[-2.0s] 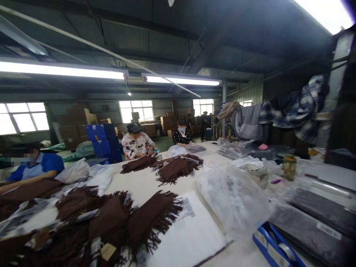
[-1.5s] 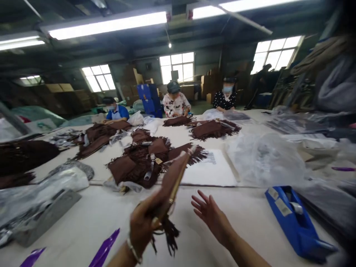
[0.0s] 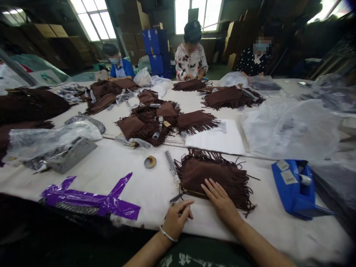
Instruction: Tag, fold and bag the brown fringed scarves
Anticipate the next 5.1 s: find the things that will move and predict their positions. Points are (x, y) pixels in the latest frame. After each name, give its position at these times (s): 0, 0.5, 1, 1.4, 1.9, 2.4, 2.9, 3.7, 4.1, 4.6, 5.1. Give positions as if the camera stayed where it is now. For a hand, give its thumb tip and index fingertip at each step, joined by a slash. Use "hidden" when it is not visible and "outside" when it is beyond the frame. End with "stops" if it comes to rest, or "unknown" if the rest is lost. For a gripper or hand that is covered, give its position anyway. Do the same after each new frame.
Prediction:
tan paper hang tag: hidden hidden hidden hidden hidden (185, 210) (173, 203) (169, 195) (167, 189) (199, 187) (203, 186)
left hand: (189, 208)/(193, 203) (184, 208)/(186, 211) (187, 194)/(186, 203) (172, 187)/(172, 189) (190, 199)/(192, 200) (184, 213)/(187, 208) (164, 201)/(166, 200) (163, 196)/(164, 197) (164, 185)/(163, 182) (197, 183)/(194, 179) (202, 189)/(210, 181)
right hand: (217, 199)/(204, 188) (196, 197)/(190, 185) (205, 210)/(201, 202) (208, 207)/(204, 199) (207, 204)/(205, 202) (192, 210)/(189, 210) (188, 185)/(181, 190) (188, 197)/(183, 201) (190, 210)/(182, 209) (212, 200)/(206, 189) (234, 185)/(228, 174)

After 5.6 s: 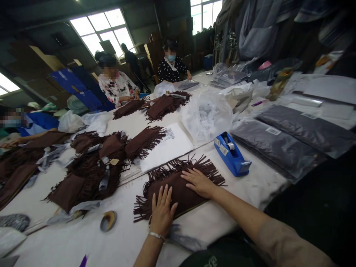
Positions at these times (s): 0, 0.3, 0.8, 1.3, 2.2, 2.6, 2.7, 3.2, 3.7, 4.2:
brown fringed scarf: (177, 190) (180, 190) (182, 197) (179, 201) (179, 209) (183, 208) (183, 208) (180, 208) (187, 203) (183, 205)
left hand: (172, 203)/(171, 189) (179, 214)/(185, 195) (184, 213)/(195, 198) (192, 222)/(202, 207) (123, 261)/(132, 253) outside outside/(151, 262) (143, 219)/(157, 209) (167, 216)/(163, 201) (137, 212)/(144, 210)
right hand: (188, 182)/(182, 174) (223, 173)/(217, 166) (228, 185)/(206, 187) (211, 177)/(201, 168) (174, 247)/(154, 239) (184, 228)/(160, 232) (181, 225)/(160, 230) (183, 225)/(163, 229) (187, 232)/(166, 233) (207, 180)/(204, 173)

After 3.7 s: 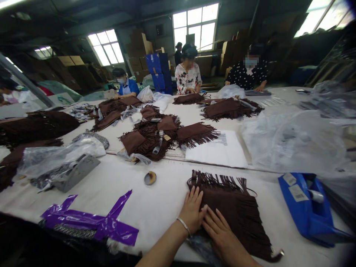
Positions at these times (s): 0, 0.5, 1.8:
left hand: (206, 208)/(204, 193) (183, 186)/(186, 188) (220, 230)/(225, 219)
right hand: (217, 235)/(199, 220) (267, 208)/(261, 198) (249, 232)/(235, 220)

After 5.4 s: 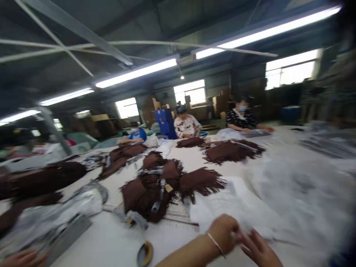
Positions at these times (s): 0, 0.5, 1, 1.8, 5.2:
translucent plastic bag: (231, 208) (240, 227) (252, 250) (262, 218) outside

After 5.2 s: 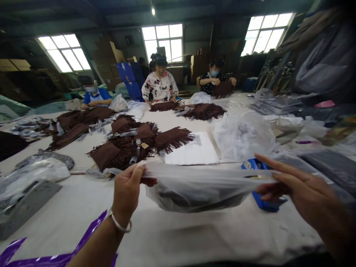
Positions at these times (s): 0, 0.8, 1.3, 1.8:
translucent plastic bag: (200, 187) (200, 214) stops
left hand: (145, 165)/(148, 172) (158, 256)/(158, 237) (161, 258)/(171, 245) outside/(195, 255)
right hand: (270, 169)/(261, 159) (254, 243)/(248, 226) (193, 223)/(183, 212) outside/(228, 256)

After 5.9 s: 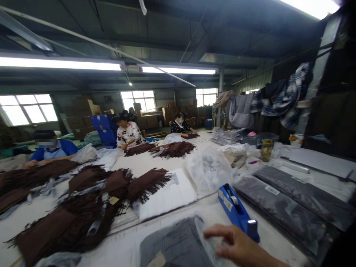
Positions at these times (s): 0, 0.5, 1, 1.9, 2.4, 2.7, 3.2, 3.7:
translucent plastic bag: (175, 246) outside outside outside outside outside outside outside

